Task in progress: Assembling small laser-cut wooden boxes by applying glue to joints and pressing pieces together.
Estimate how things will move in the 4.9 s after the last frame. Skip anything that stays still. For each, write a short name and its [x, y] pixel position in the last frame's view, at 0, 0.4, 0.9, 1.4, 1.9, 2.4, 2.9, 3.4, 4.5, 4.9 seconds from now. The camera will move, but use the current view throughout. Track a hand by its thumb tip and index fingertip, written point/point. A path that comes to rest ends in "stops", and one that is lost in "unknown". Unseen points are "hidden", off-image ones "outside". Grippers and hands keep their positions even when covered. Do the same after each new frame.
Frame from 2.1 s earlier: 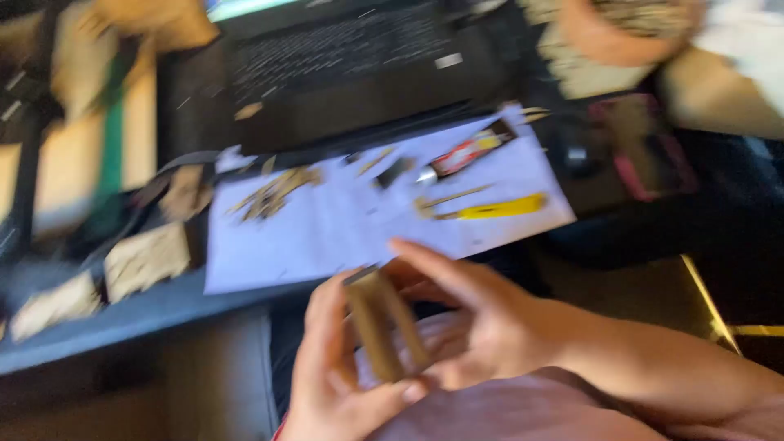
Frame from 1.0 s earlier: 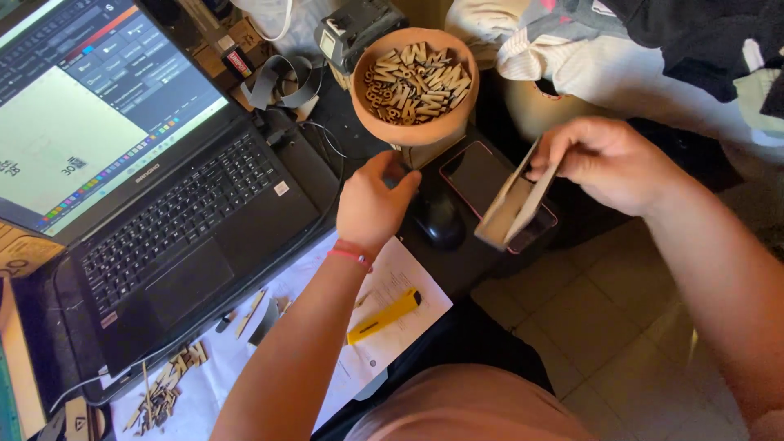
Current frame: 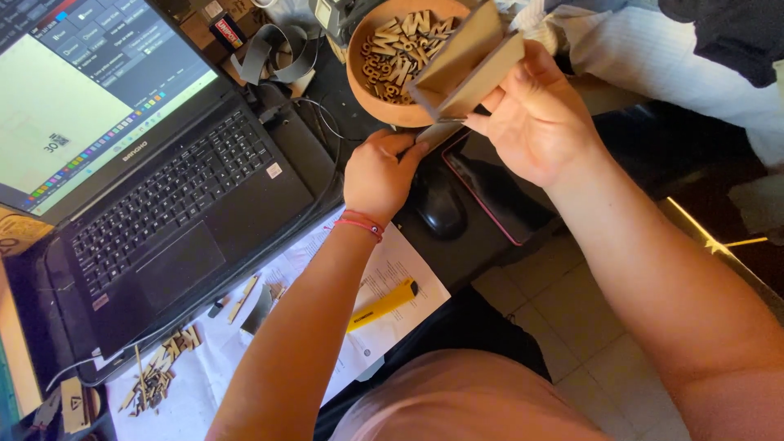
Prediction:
laser-cut wooden U-shaped holder: [466, 64] [457, 46] [451, 36] [462, 35] [450, 40] [450, 43] [504, 68] [546, 87] [440, 136] [431, 118]
wooden holder engraved with 18 and a QR code: [439, 135] [441, 135] [446, 136] [443, 134] [439, 133] [447, 146] [367, 235] [355, 270] stops
terracotta bowl of wooden cutouts: [404, 59] [404, 59] [404, 59] [404, 59] [404, 59] [404, 59] [404, 59] [404, 59] [398, 44] [397, 45]
left hand: [423, 145]/[414, 161] [422, 150]/[413, 169] [424, 157]/[416, 173] [418, 154]/[405, 175] [424, 142]/[408, 173] [425, 154]/[406, 191] [335, 251]/[333, 266] [326, 305]/[332, 296] [395, 107]/[389, 107] [394, 105]/[388, 107]
right hand: [514, 75]/[517, 50] [512, 50]/[514, 27] [508, 16]/outside [519, 16]/outside [507, 14]/[488, 2] [500, 26]/[482, 10] unknown

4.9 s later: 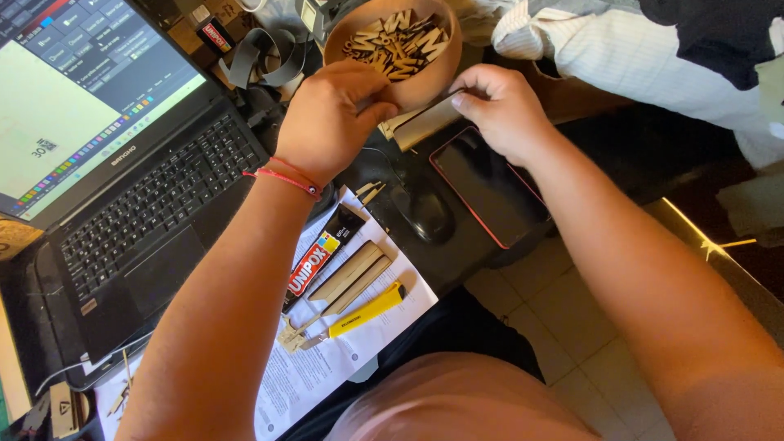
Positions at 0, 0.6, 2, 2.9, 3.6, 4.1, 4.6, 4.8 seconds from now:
wooden holder engraved with 18 and a QR code: [352, 278] [352, 278] [352, 278] [341, 289] outside outside outside outside
terracotta bowl of wooden cutouts: [394, 48] [394, 57] [403, 63] [395, 102] [395, 102] hidden hidden hidden
left hand: [392, 109]/[386, 111] [396, 121]/[390, 119] outside/[212, 426] outside outside outside outside outside
right hand: [455, 97]/[451, 95] [454, 101]/[456, 100] [379, 59]/[358, 21] [364, 270]/[358, 266] outside outside outside outside

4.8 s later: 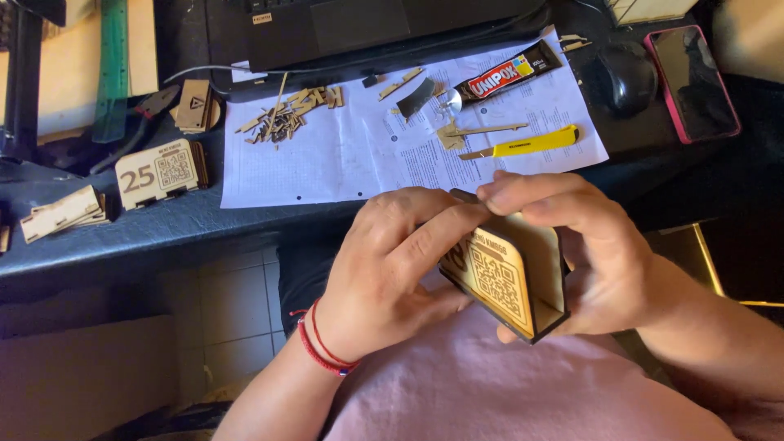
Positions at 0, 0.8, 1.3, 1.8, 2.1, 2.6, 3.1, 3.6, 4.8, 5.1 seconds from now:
wooden holder engraved with 18 and a QR code: [508, 272] [491, 280] [495, 290] [497, 290] [463, 223] [461, 220] [468, 218] [465, 231] [477, 230] [492, 255]
left hand: [484, 282]/[479, 209] [478, 284]/[466, 212] [490, 289]/[464, 220] [492, 298]/[462, 221] [480, 269]/[414, 198] [396, 230]/[406, 223] [402, 236]/[415, 228] [403, 216]/[407, 211] [469, 277]/[404, 209] [467, 291]/[456, 198]
right hand: [509, 344]/[530, 215] [473, 318]/[487, 210] [477, 327]/[480, 226] [482, 327]/[481, 221] [489, 287]/[519, 196] [511, 238]/[519, 209] [520, 226]/[519, 202] [519, 234]/[511, 208] [482, 273]/[528, 219] [476, 321]/[509, 189]

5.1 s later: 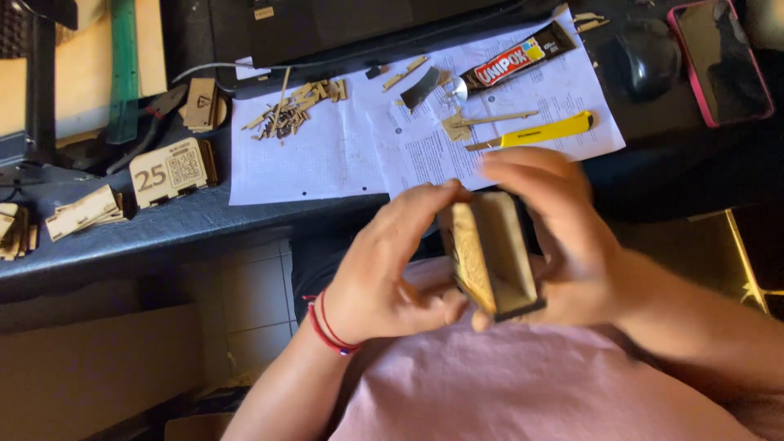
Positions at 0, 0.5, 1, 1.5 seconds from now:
wooden holder engraved with 18 and a QR code: [492, 255] [484, 264] [486, 259] [467, 251]
left hand: [467, 291]/[456, 195] [460, 280]/[454, 203] [452, 290]/[437, 196] [432, 311]/[435, 197]
right hand: [478, 320]/[510, 186] [476, 298]/[486, 206] [506, 324]/[522, 204] [492, 306]/[492, 198]

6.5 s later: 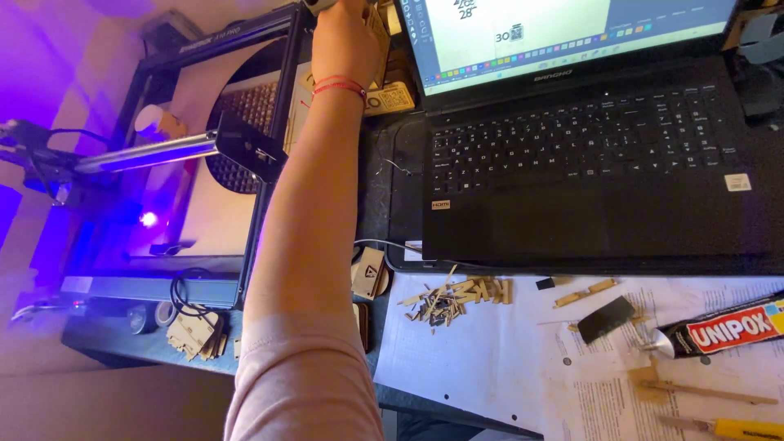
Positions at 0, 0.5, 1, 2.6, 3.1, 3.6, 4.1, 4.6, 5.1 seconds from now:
wooden holder engraved with 18 and a QR code: [379, 43] [379, 43] [379, 43] [376, 53] [405, 336] outside outside outside outside
left hand: [344, 33]/outside [359, 12]/[364, 19] [353, 336]/[363, 338] [369, 61]/[371, 85] [363, 342]/[345, 384] outside outside outside outside

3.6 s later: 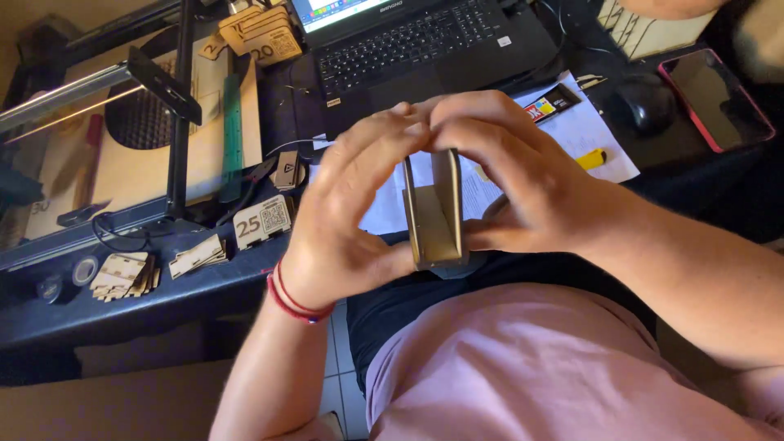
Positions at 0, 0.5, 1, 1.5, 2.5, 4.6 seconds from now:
wooden holder engraved with 18 and a QR code: [434, 208] [455, 232] [461, 247] [463, 259] [516, 295] hidden
left hand: [442, 263]/[415, 133] [455, 253]/[447, 158] [462, 265]/[442, 177] [471, 280]/[441, 196] [514, 319]/[529, 246] outside/[238, 2]
right hand: [447, 249]/[434, 140] [459, 263]/[462, 164] [463, 277]/[460, 177] [476, 283]/[460, 189] [491, 214]/[462, 173] [604, 200]/[595, 159]

